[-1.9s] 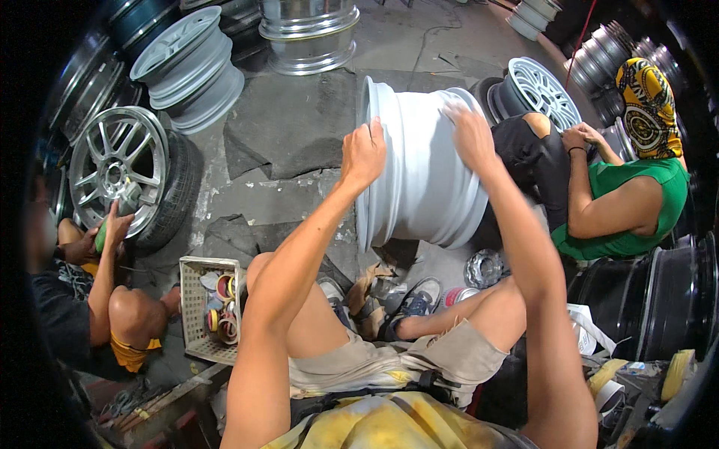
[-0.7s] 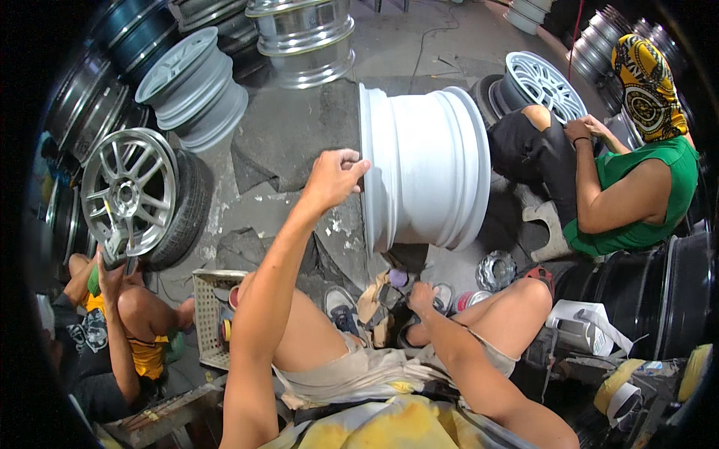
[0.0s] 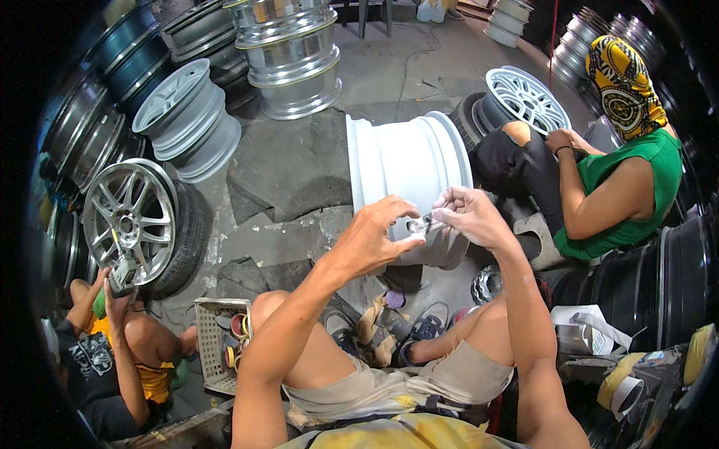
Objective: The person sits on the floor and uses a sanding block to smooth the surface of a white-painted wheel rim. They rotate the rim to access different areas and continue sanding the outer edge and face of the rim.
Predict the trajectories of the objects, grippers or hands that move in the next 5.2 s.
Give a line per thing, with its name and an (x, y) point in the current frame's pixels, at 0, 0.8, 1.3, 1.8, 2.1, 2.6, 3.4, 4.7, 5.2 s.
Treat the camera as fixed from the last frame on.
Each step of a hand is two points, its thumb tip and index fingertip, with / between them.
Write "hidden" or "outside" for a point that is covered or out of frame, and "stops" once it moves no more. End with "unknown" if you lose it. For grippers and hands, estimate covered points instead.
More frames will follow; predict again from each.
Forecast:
small folded piece of sandpaper: (419, 224) (423, 197) (424, 196) (434, 196) (426, 187) (436, 204) (440, 218) (433, 196) (405, 161)
left hand: (419, 237)/(417, 213) (416, 206)/(414, 207) (426, 213)/(419, 196) (429, 215)/(420, 206) (414, 194)/(412, 197) (412, 191)/(412, 196) (425, 210)/(420, 214) (358, 138)/(353, 144) (362, 151)/(354, 159)
right hand: (436, 218)/(436, 215) (425, 195)/(423, 193) (430, 201)/(428, 207) (434, 205)/(438, 212) (436, 204)/(447, 187) (442, 203)/(442, 204) (443, 206)/(440, 203) (429, 200)/(429, 198) (401, 175)/(400, 160)

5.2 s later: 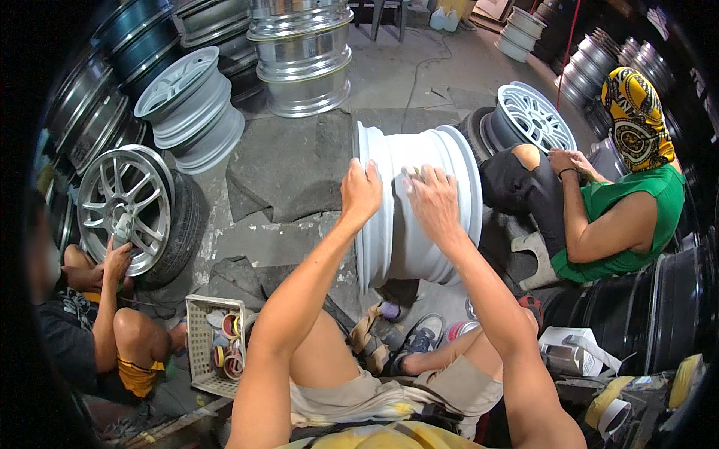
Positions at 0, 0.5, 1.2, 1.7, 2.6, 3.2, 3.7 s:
small folded piece of sandpaper: (412, 174) (403, 193) (405, 202) (414, 189) (405, 191) (413, 172) (492, 212)
left hand: (369, 160)/(360, 166) (367, 161)/(364, 169) (369, 167)/(365, 181) (374, 168)/(369, 182) (373, 166)/(368, 179) (376, 170)/(370, 180) (364, 165)/(356, 172)
right hand: (408, 188)/(407, 172) (403, 197)/(406, 189) (405, 209)/(408, 198) (414, 200)/(416, 188) (404, 200)/(407, 191) (416, 173)/(419, 169) (500, 210)/(487, 219)

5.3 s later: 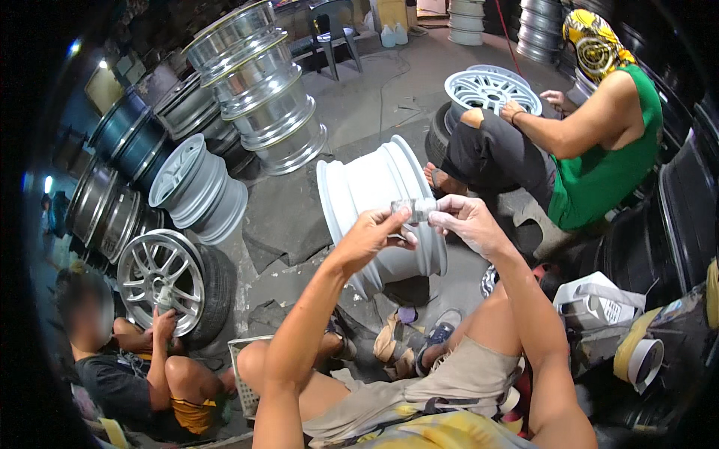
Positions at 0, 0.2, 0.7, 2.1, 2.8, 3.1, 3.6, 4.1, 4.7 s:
small folded piece of sandpaper: (413, 210) (344, 184) (366, 191) (357, 183) (350, 177) (355, 186) (367, 197) (355, 176) (360, 176)
left hand: (403, 208)/(412, 218) (345, 187)/(357, 190) (372, 209)/(363, 192) (362, 195)/(356, 179) (359, 196)/(353, 179) (364, 197)/(357, 181) (372, 208)/(367, 192) (363, 190)/(356, 174) (369, 195)/(362, 180)
right hand: (431, 215)/(427, 215) (414, 183)/(419, 171) (394, 149)/(409, 147) (391, 150)/(402, 150) stops

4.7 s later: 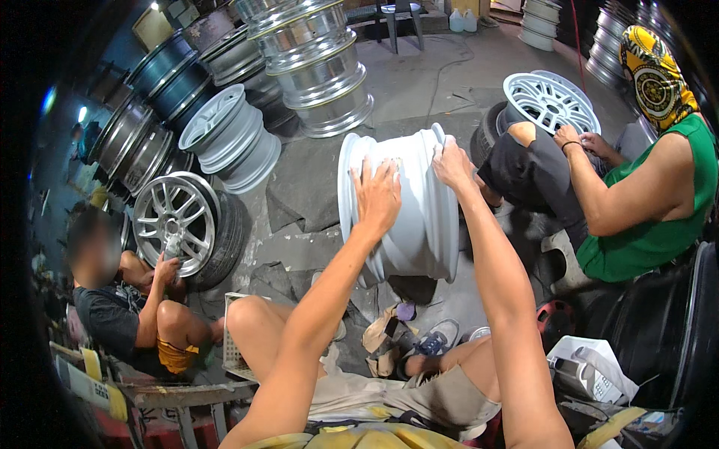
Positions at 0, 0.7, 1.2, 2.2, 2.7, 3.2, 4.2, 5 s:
small folded piece of sandpaper: (393, 165) (394, 189) (387, 166) (390, 169) (392, 201) (390, 182) (400, 198) (378, 165)
left hand: (397, 187)/(394, 170) (396, 204)/(396, 188) (393, 187)/(388, 168) (396, 194)/(391, 171) (394, 222)/(391, 200) (395, 201)/(390, 179) (401, 211)/(401, 190) (370, 163)/(363, 172)
right hand: (438, 145)/(446, 146) (441, 148)/(449, 147) (437, 147)/(447, 147) (434, 151)/(444, 150) (440, 153)/(450, 153) (441, 155)/(450, 153) (440, 160)/(451, 155) (440, 163)/(450, 161)

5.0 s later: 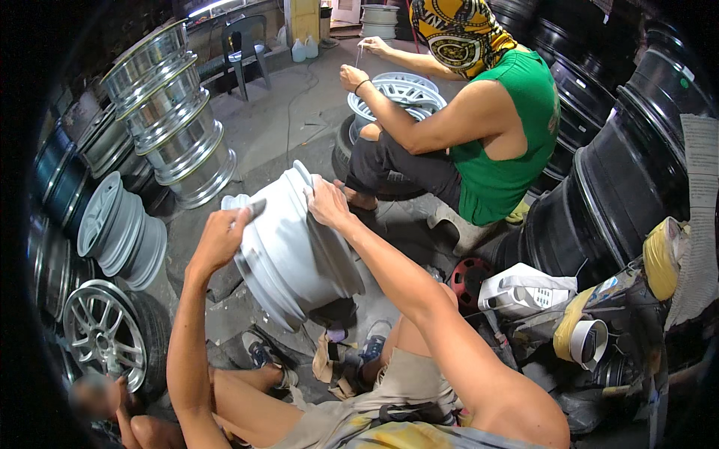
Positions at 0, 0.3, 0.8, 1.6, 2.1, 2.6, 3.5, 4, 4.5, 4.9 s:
small folded piece of sandpaper: (254, 209) (261, 220) (278, 224) (281, 236) (278, 235) (269, 235) (320, 260) (310, 260) (281, 243) (279, 232)
left hand: (247, 209)/(244, 220) (246, 219)/(261, 226) (259, 215)/(277, 232) (268, 229)/(270, 239) (268, 233)/(273, 240) (249, 232)/(256, 230) (244, 216)/(235, 220) (237, 212)/(236, 219) (239, 209)/(240, 216) (240, 206)/(241, 214)
right hand: (305, 189)/(314, 184) (316, 190)/(316, 173) (288, 222)/(289, 220) (287, 230)/(286, 231) (284, 234)/(281, 235) (276, 231)/(277, 235) (328, 268)/(325, 261) (314, 272)/(306, 259) (289, 253)/(278, 239) (287, 244)/(274, 228)

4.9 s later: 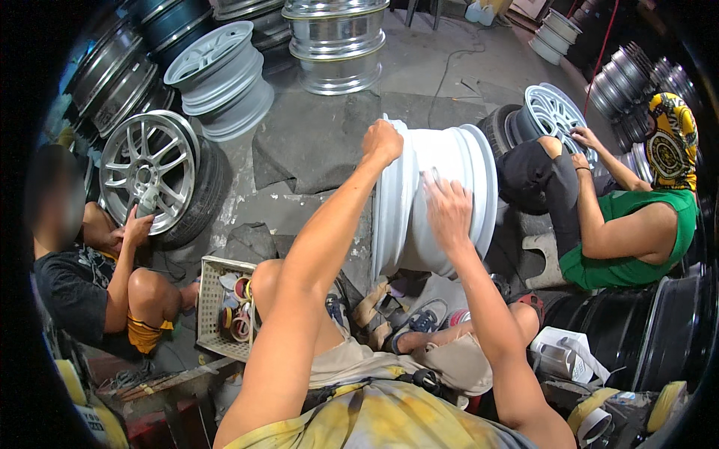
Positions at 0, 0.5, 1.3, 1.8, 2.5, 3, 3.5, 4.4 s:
small folded piece of sandpaper: (430, 177) (434, 198) (432, 191) (434, 185) (433, 196) (431, 191) (427, 201) (459, 225)
right hand: (430, 193)/(429, 171) (434, 211)/(432, 192) (431, 209)/(431, 192) (436, 200)/(434, 182) (431, 213)/(433, 195) (432, 208)/(429, 189) (429, 216)/(427, 200) (463, 219)/(462, 218)

